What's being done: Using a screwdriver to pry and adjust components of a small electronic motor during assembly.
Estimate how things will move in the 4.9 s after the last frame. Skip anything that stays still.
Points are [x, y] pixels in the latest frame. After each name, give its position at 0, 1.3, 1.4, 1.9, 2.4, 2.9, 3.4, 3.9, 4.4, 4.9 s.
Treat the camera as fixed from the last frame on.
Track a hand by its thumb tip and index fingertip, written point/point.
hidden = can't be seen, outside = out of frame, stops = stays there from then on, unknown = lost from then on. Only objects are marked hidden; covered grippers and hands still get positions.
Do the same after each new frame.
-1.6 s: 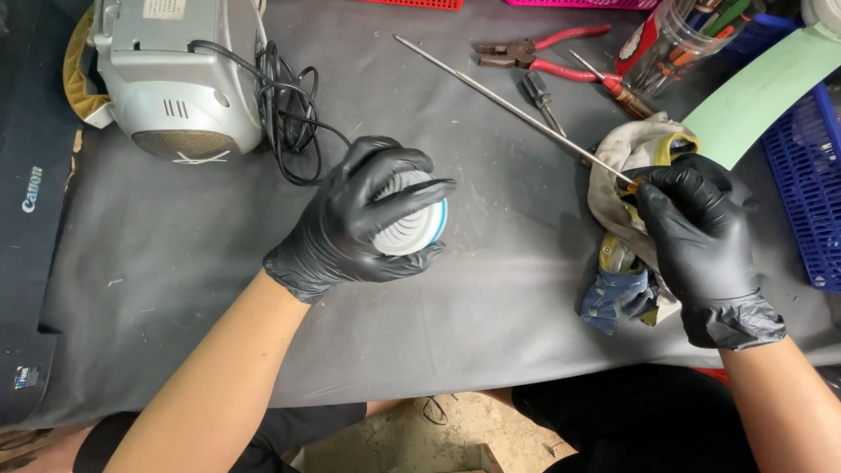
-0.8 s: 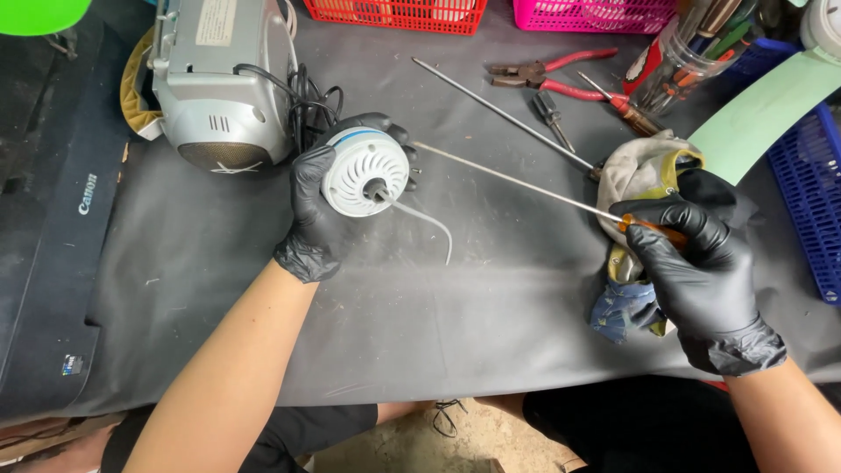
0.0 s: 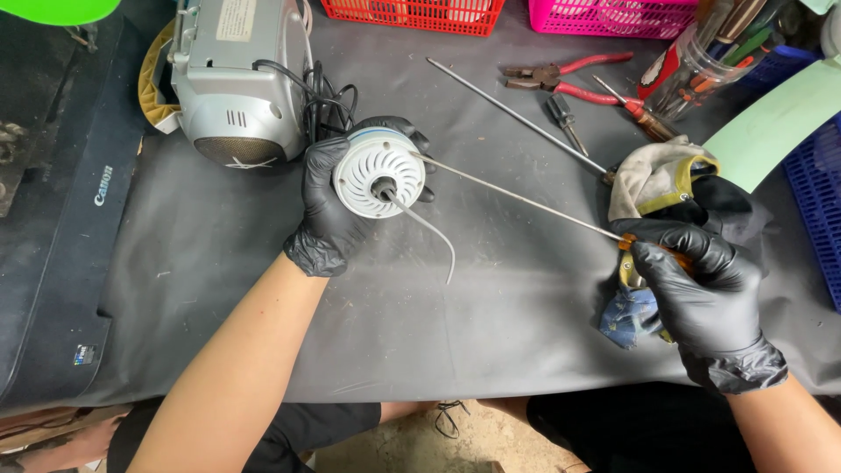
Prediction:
long screwdriver with orange handle: [565, 215] [560, 236] [555, 237] [524, 238] [521, 249] [520, 246] [518, 261] [517, 255] [522, 242] [528, 248]
left hand: [338, 145]/[406, 128] [358, 159]/[396, 129] [359, 161]/[394, 127] [372, 169]/[398, 139] [395, 150]/[424, 145] [388, 160]/[420, 140] [382, 147]/[409, 126] [380, 141]/[401, 117] [382, 146]/[397, 119] [401, 139]/[407, 121]
right hand: [636, 243]/[636, 228] [614, 254]/[620, 240] [595, 275]/[598, 247] [573, 277]/[550, 269] [546, 277]/[546, 270] [574, 268]/[553, 271] [561, 297]/[540, 266] [563, 285]/[546, 275] [572, 281]/[562, 253] [558, 292]/[563, 262]

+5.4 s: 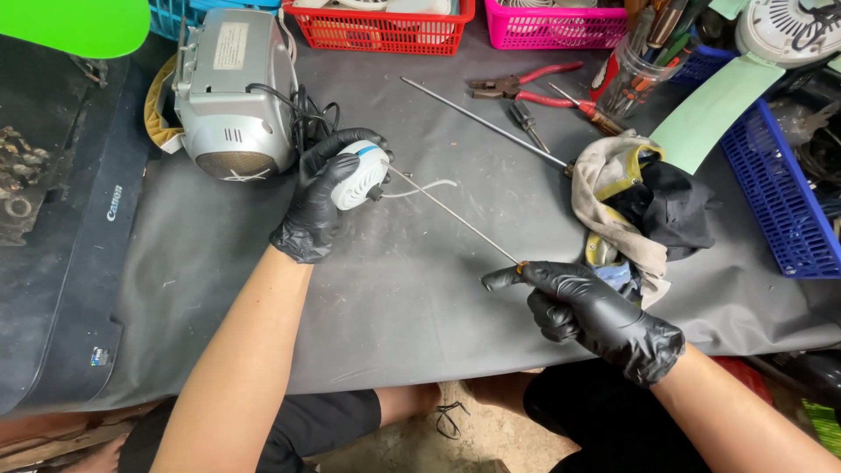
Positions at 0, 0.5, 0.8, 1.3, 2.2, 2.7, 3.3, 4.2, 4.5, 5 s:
round white fan motor with blue band: [360, 176] [362, 185] [369, 190] [370, 195] [368, 196] [375, 201] [369, 190] [376, 196] [378, 200] [378, 203]
long screwdriver with orange handle: [486, 240] [484, 250] [489, 253] [489, 255] [485, 256] [492, 253] [487, 246] [495, 255] [487, 258] [481, 257]
left hand: [380, 166]/[387, 137] [375, 168]/[387, 154] [392, 171]/[400, 172] [395, 183]/[402, 171] [377, 178]/[395, 169] [390, 181]/[402, 176] [372, 161]/[393, 155] [382, 173]/[405, 163] [389, 177]/[405, 174] [391, 177]/[402, 177]
right hand: [526, 269]/[502, 274] [519, 274]/[517, 304] [517, 279]/[510, 300] [536, 291]/[535, 280] [523, 281]/[511, 296] [522, 286]/[522, 267] [529, 265]/[507, 266] [521, 277]/[511, 281] [514, 281]/[491, 271] [512, 298]/[500, 264]

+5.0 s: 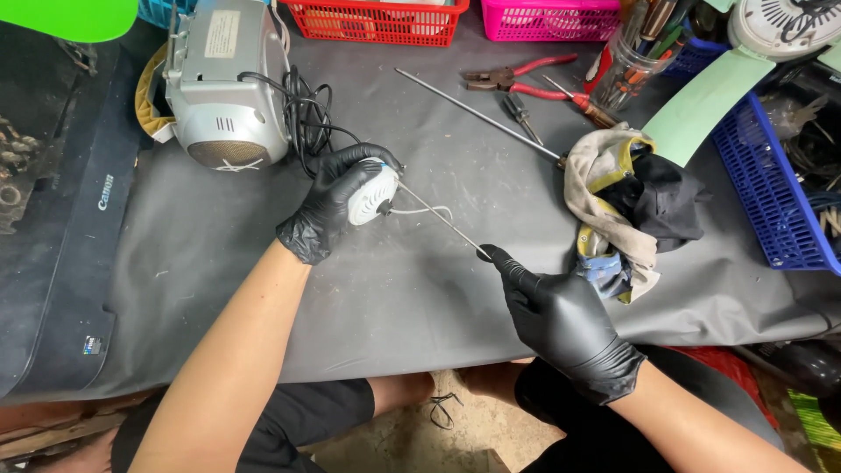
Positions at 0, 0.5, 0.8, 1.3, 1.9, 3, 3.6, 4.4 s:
round white fan motor with blue band: [373, 192] [374, 186] [373, 189] [367, 187] [360, 174] stops
long screwdriver with orange handle: [476, 246] [484, 244] [480, 241] [475, 227] [525, 178] [510, 214] [512, 217] [488, 228]
left hand: [387, 166]/[398, 166] [389, 166]/[400, 159] [390, 169]/[401, 165] [381, 165]/[391, 162] [335, 145]/[377, 138] [332, 139]/[373, 134] [337, 145]/[371, 142] [351, 155]/[382, 129]
right hand: [507, 287]/[495, 253] [516, 269]/[496, 262] [505, 262]/[489, 260] [509, 270]/[514, 272] [566, 217]/[561, 198] [564, 236]/[558, 221] [560, 242]/[557, 229] [522, 268]/[522, 259]

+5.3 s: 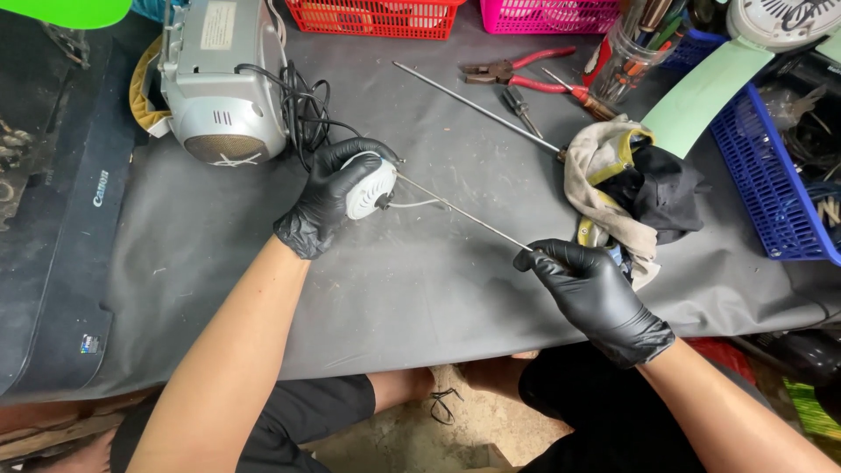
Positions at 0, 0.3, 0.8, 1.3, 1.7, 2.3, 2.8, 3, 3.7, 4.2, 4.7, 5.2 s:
round white fan motor with blue band: [371, 185] [367, 184] [365, 181] [368, 183] [366, 175] [371, 179] [362, 174] [361, 171] [352, 149] stops
long screwdriver with orange handle: [499, 234] [490, 232] [490, 226] [493, 227] [539, 196] [525, 194] [523, 194] [523, 194] [495, 232] [482, 234] [480, 234] [474, 240]
left hand: [387, 166]/[400, 164] [383, 159]/[394, 158] [377, 154]/[390, 154] [381, 156]/[397, 153] [339, 145]/[383, 138] [354, 146]/[394, 146] [342, 139]/[390, 144] [337, 136]/[387, 139] [311, 106]/[379, 103] [315, 111]/[379, 113] [321, 114]/[382, 115] [328, 122]/[371, 123]
right hand: [525, 248]/[513, 250] [532, 267]/[520, 243] [525, 234]/[520, 253] [526, 252]/[521, 239] [583, 224]/[572, 208] [578, 229]/[567, 218] [579, 226]/[571, 218] [577, 225]/[562, 214] [550, 254]/[538, 234] [537, 261]/[522, 240] [536, 263]/[521, 238] [523, 267]/[503, 240]

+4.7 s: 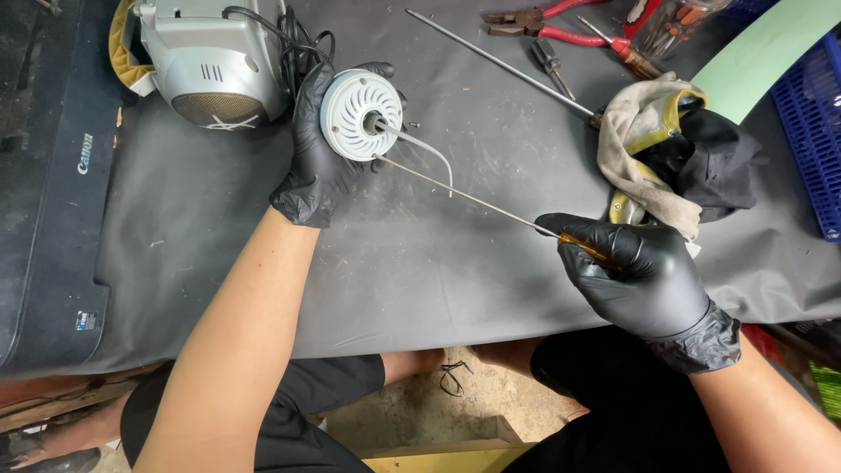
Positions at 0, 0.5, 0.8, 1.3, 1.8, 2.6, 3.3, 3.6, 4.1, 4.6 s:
round white fan motor with blue band: [361, 116] [361, 119] [364, 122] [359, 118] [361, 100] [395, 134] [397, 138] [401, 141] [401, 139] [388, 129]
long screwdriver with orange handle: [503, 212] [498, 219] [489, 227] [483, 222] [513, 196] [561, 203] [563, 225] [559, 229] [548, 243] [529, 225]
left hand: [323, 70]/[393, 72] [331, 80]/[381, 81] [340, 92]/[376, 86] [331, 88]/[369, 81] [325, 87]/[376, 59] [364, 83]/[433, 129] [371, 98]/[413, 113] [383, 100]/[410, 127] [384, 106]/[415, 111] [366, 103]/[405, 106]
right hand: [566, 246]/[551, 218] [552, 251]/[532, 221] [535, 266]/[514, 238] [527, 263]/[513, 226] [568, 224]/[554, 206] [637, 240]/[641, 203] [637, 261]/[623, 225] [626, 265]/[616, 233] [591, 267]/[593, 250] [579, 265]/[582, 240]

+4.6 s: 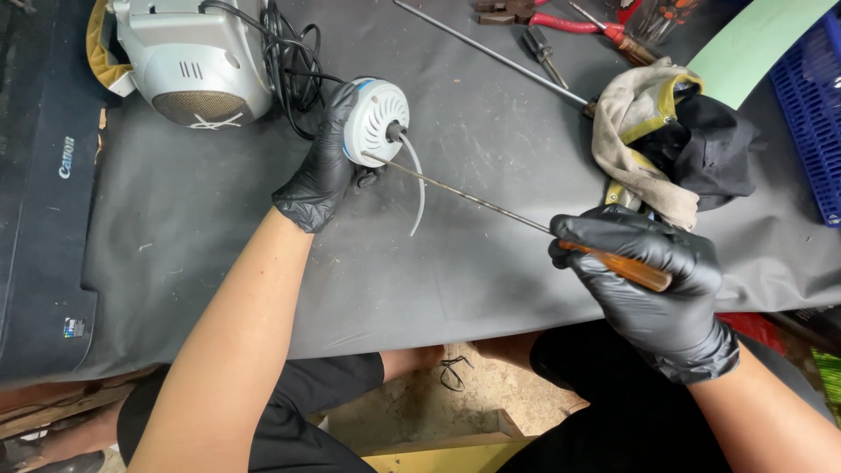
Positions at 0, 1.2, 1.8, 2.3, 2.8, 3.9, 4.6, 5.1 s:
round white fan motor with blue band: [376, 122] [357, 113] [373, 129] [372, 127] [373, 126] [361, 119] [361, 97] [360, 100]
long screwdriver with orange handle: [519, 218] [491, 217] [546, 175] [522, 185] [523, 192] [491, 201] [485, 198] [481, 197]
left hand: [351, 96]/[393, 98] [339, 98]/[344, 129] [339, 98]/[403, 97] [344, 101]/[389, 99] [351, 105]/[383, 87] [355, 116]/[378, 80] [346, 102]/[346, 54] [349, 110]/[364, 89]
right hand: [570, 259]/[573, 232] [541, 252]/[532, 218] [603, 204]/[598, 182] [587, 211]/[580, 193] [578, 218]/[571, 195] [535, 242]/[525, 207] [537, 231]/[529, 253] [521, 242]/[519, 220]

